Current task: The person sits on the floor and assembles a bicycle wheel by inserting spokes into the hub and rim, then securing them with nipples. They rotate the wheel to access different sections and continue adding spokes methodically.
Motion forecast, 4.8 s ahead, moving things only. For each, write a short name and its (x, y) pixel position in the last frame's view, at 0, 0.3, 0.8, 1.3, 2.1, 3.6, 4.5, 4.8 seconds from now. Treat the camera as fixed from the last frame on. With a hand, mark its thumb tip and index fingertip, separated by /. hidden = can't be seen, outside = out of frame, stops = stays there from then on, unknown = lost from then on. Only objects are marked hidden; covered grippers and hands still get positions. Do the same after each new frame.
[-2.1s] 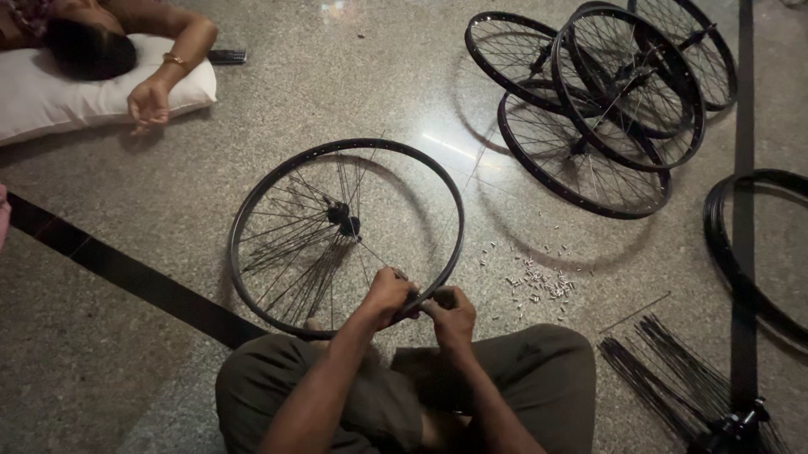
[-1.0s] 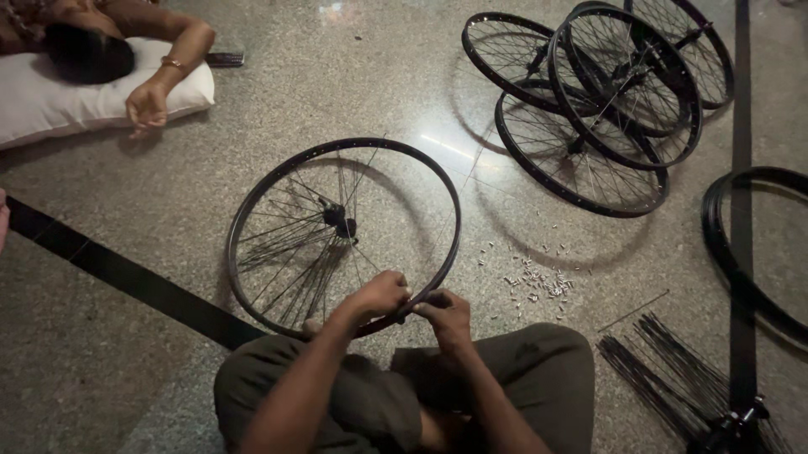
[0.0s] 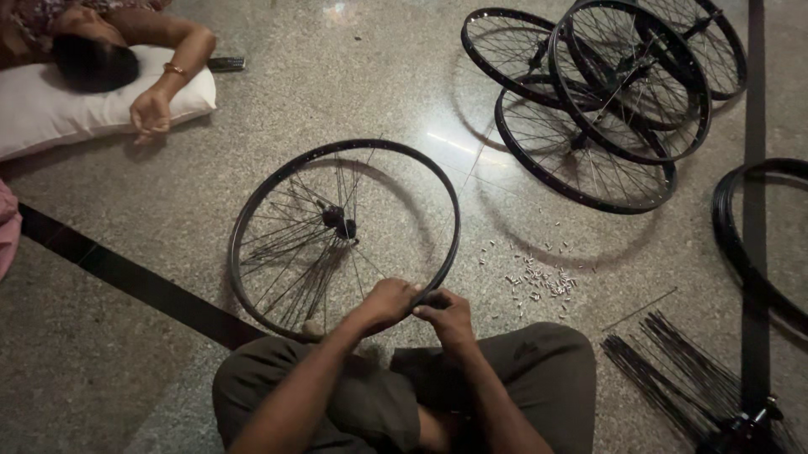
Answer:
left hand: (417, 285)/(408, 298) (415, 289)/(408, 291) (414, 296)/(414, 300) (414, 287)/(403, 298) (379, 336)/(378, 333) (364, 259)/(360, 266) (364, 265)/(360, 265) (359, 265)/(352, 253)
right hand: (417, 309)/(419, 301) (417, 309)/(418, 301) (417, 307)/(420, 301) (416, 307)/(419, 300) (430, 301)/(434, 300) (369, 274)/(367, 267) (388, 216)/(387, 222) (448, 272)/(439, 275)

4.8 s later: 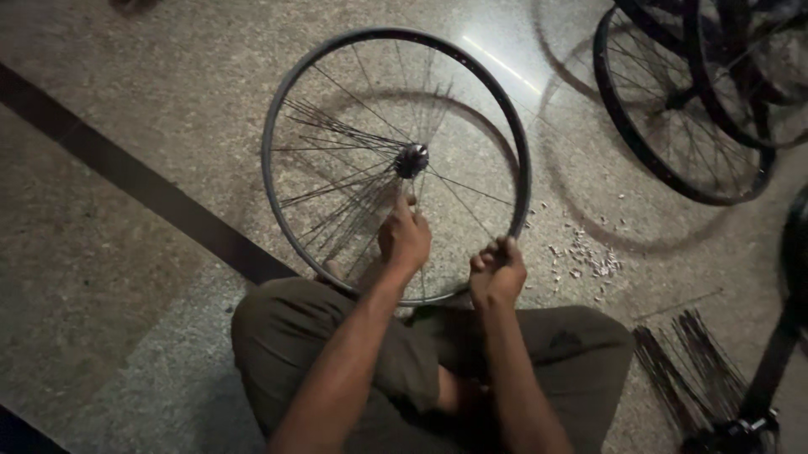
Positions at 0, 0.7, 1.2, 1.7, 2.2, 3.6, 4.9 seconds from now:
partly laced black bicycle wheel: (400, 165) (416, 185) (420, 187) (415, 185) (418, 187) (406, 187) (408, 188)
left hand: (418, 216)/(410, 199) (450, 226)/(456, 222) (445, 254)/(443, 257) (460, 279)/(454, 277) (490, 261)/(484, 261) (484, 254)/(478, 258) (471, 241)/(465, 238)
right hand: (513, 241)/(502, 243) (448, 275)/(443, 271) (463, 285)/(458, 281) (534, 260)/(531, 253) (557, 269)/(550, 259) (491, 284)/(492, 282) (483, 283)/(493, 278)

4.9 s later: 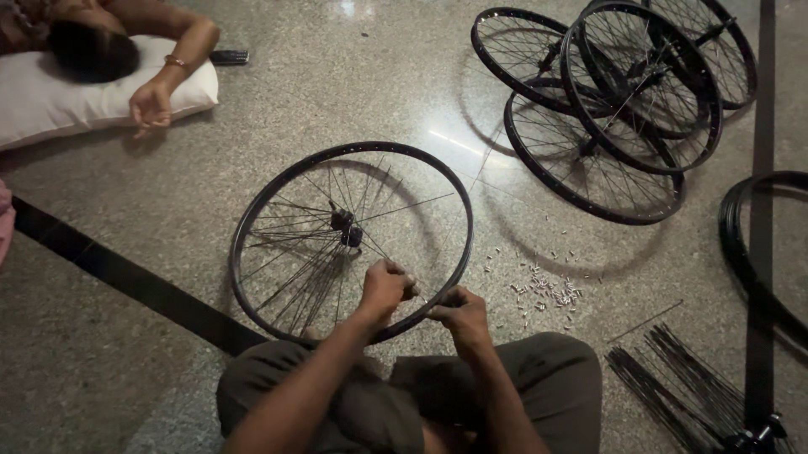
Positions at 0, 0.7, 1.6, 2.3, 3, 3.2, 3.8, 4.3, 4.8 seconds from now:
partly laced black bicycle wheel: (351, 240) (364, 241) (365, 243) (365, 241) (359, 243) (353, 246) (359, 248) (380, 256) (399, 257)
left hand: (414, 276)/(409, 275) (432, 295)/(425, 301) (441, 297)/(434, 300) (443, 296)/(435, 303) (384, 341)/(380, 330) (399, 320)/(395, 327) (414, 328)/(409, 336) (425, 336)/(420, 333) (429, 356)/(428, 355)
right hand: (430, 311)/(438, 305) (444, 317)/(449, 311) (445, 317)/(449, 309) (443, 317)/(446, 310) (450, 305)/(453, 322) (430, 317)/(439, 333) (445, 307)/(448, 319) (451, 301)/(455, 301) (413, 307)/(422, 310)

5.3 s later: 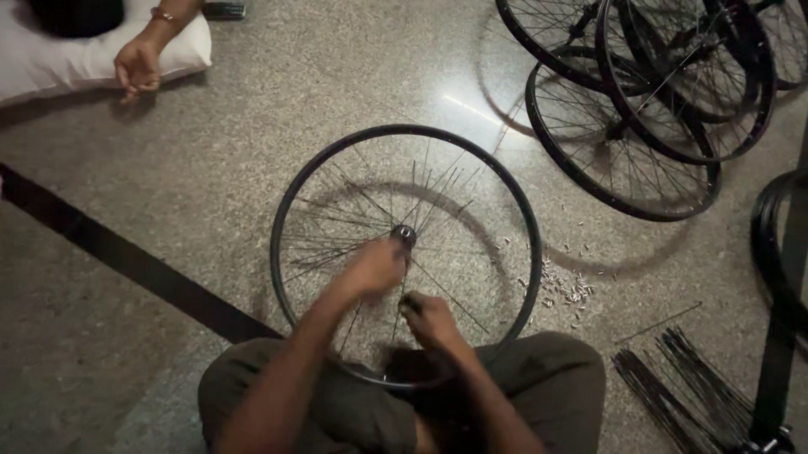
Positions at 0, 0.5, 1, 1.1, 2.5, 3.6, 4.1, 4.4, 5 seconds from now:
left hand: (402, 261)/(402, 263) (450, 132)/(441, 132) (457, 139)/(438, 136) (457, 142)/(437, 136) (358, 148)/(348, 144) (354, 143)/(343, 140) (386, 284)/(381, 280) (431, 340)/(418, 320) (447, 339)/(438, 329)
right hand: (406, 310)/(403, 304) (399, 316)/(401, 313) (397, 318)/(397, 318) (396, 319)/(397, 318) (408, 325)/(410, 320) (428, 327)/(425, 322) (419, 303)/(421, 302) (420, 307)/(422, 307) (512, 289)/(511, 278)

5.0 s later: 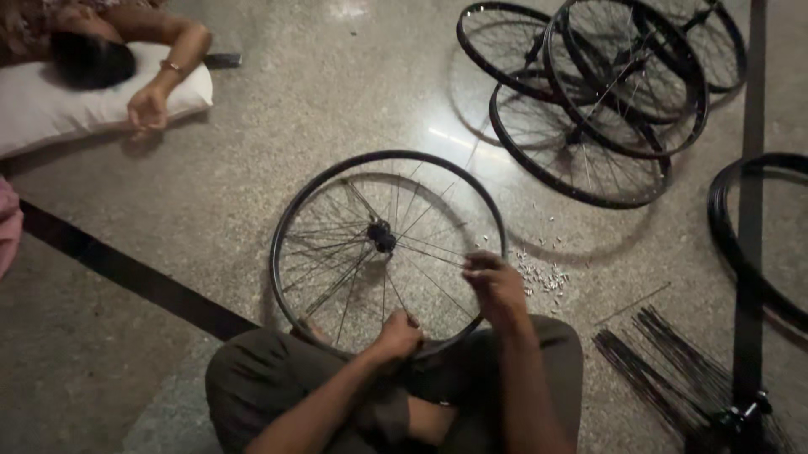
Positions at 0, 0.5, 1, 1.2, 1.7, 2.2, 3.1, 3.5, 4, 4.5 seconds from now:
partly laced black bicycle wheel: (388, 248) (346, 216) stops
left hand: (421, 332)/(412, 325) (413, 270)/(413, 277) (414, 265)/(410, 268) (413, 267)/(409, 267) (415, 267)/(410, 271) (415, 269)/(409, 270) (398, 272)/(382, 267) (409, 283)/(409, 288) (413, 284)/(409, 280) (413, 281)/(416, 287)
right hand: (470, 274)/(468, 264) (482, 279)/(482, 268) (453, 281)/(449, 277) (444, 286)/(442, 279) (433, 288)/(433, 283) (418, 290)/(417, 286) stops

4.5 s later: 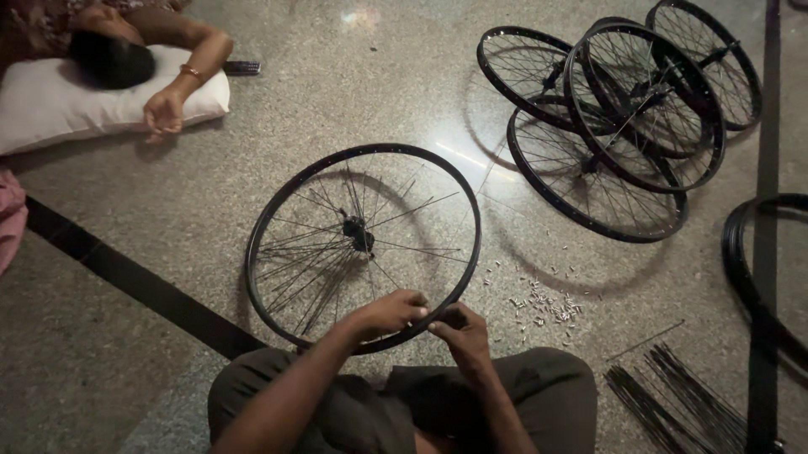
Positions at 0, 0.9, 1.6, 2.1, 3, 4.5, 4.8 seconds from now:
left hand: (431, 314)/(433, 320) (429, 314)/(428, 319) (426, 327)/(419, 332) (392, 343)/(389, 342) (398, 284)/(393, 282) (378, 274)/(379, 279) (382, 277)/(381, 280)
right hand: (434, 327)/(436, 318) (434, 325)/(436, 323) (461, 319)/(458, 317) (483, 299)/(482, 295) (410, 291)/(413, 289) (410, 260)/(402, 261) (412, 261)/(418, 259)

